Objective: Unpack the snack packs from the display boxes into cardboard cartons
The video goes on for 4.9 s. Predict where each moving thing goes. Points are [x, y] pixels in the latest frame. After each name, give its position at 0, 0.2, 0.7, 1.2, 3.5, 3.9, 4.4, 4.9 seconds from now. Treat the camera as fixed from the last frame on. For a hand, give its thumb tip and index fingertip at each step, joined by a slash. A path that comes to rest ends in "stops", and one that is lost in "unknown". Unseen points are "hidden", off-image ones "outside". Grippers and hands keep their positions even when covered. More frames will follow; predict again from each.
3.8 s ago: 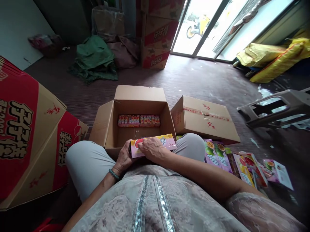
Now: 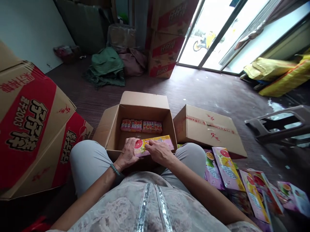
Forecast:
pink and yellow snack box: [152, 127] [152, 127] [152, 127] [152, 127] [152, 127] [154, 127] [153, 141] [152, 132]
small cutter: hidden hidden hidden hidden [184, 116] [184, 116] [182, 116] [178, 115]
left hand: [145, 156]/[141, 141] [144, 155]/[140, 142] [139, 151]/[139, 142] [137, 154]/[141, 142] [147, 124]/[146, 121] [150, 127]/[150, 121] [147, 140]/[148, 134] [145, 134]/[144, 127]
right hand: [149, 149]/[147, 150] [143, 150]/[141, 150] [139, 150]/[139, 151] [165, 144]/[164, 145] [182, 112]/[181, 115] [180, 113]/[180, 115] [178, 114]/[180, 115] [178, 114]/[175, 117]

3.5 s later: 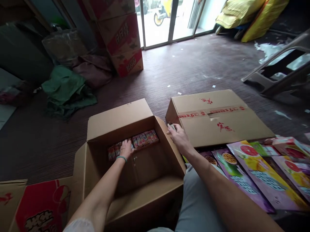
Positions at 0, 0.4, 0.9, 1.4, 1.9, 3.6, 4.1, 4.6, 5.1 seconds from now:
pink and yellow snack box: [145, 139] [147, 140] [153, 157] [142, 161] [145, 208] [140, 215] outside outside hidden
small cutter: [172, 128] [171, 128] [169, 129] [161, 134] hidden hidden hidden [268, 190] [183, 144]
left hand: [134, 149]/[132, 143] [142, 144]/[139, 136] [144, 165]/[142, 155] [132, 177]/[126, 166] outside/[116, 231] outside/[113, 231] unknown
right hand: [167, 125]/[167, 126] [164, 126]/[167, 126] [162, 128]/[166, 126] [161, 136]/[159, 137] outside outside/[133, 218] outside outside [179, 142]/[180, 137]

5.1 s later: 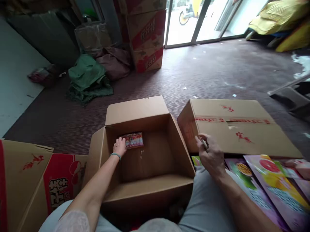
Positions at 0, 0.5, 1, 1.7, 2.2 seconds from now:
pink and yellow snack box: [131, 141] [131, 142] [133, 151] [152, 185] [158, 181]
small cutter: [204, 144] [188, 142] [189, 142] hidden hidden
left hand: [125, 147]/[125, 141] [130, 149]/[132, 134] [126, 154]/[125, 147] [133, 224]/[125, 202] [129, 219]/[122, 207]
right hand: [200, 140]/[200, 137] [183, 140]/[184, 138] [184, 140]/[188, 135] [154, 207]/[153, 203] [126, 227]/[128, 222]

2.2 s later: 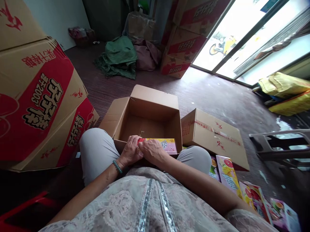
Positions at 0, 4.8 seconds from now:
left hand: [143, 149]/[142, 140] [192, 131]/[191, 124]
right hand: [144, 147]/[143, 149] [253, 164]/[247, 163]

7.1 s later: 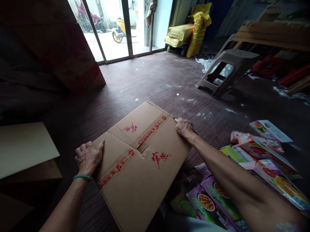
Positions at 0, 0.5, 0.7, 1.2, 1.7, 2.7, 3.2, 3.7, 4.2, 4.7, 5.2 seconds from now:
carton sealed with red-printed tape: [138, 158] [85, 217] [82, 221] [85, 222] outside outside outside outside outside outside outside
small cutter: [176, 121] [140, 159] [140, 163] [143, 165] [134, 172] outside hidden outside outside outside outside
left hand: [103, 142]/[93, 146] [27, 197]/[23, 196] [23, 195]/[19, 193] [23, 201]/[24, 193] outside outside outside outside outside outside outside
right hand: [177, 123]/[179, 125] [146, 162]/[145, 162] [147, 168]/[146, 167] [140, 167]/[148, 167] [131, 174]/[138, 174] outside unknown

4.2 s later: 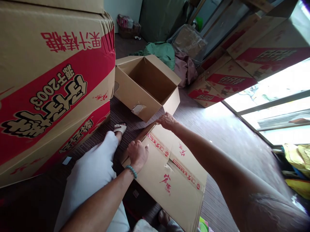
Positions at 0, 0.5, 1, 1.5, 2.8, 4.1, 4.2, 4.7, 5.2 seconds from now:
small cutter: [158, 122] [149, 137] [153, 141] [176, 162] [149, 136] [168, 136] [161, 133] [158, 130] [157, 130]
right hand: [158, 121]/[157, 124] [154, 137]/[152, 136] [157, 141]/[156, 142] [181, 166]/[179, 167] [150, 137]/[151, 137] [168, 138]/[167, 139] [162, 135]/[161, 135] [159, 131]/[158, 132] [159, 131]/[158, 132]

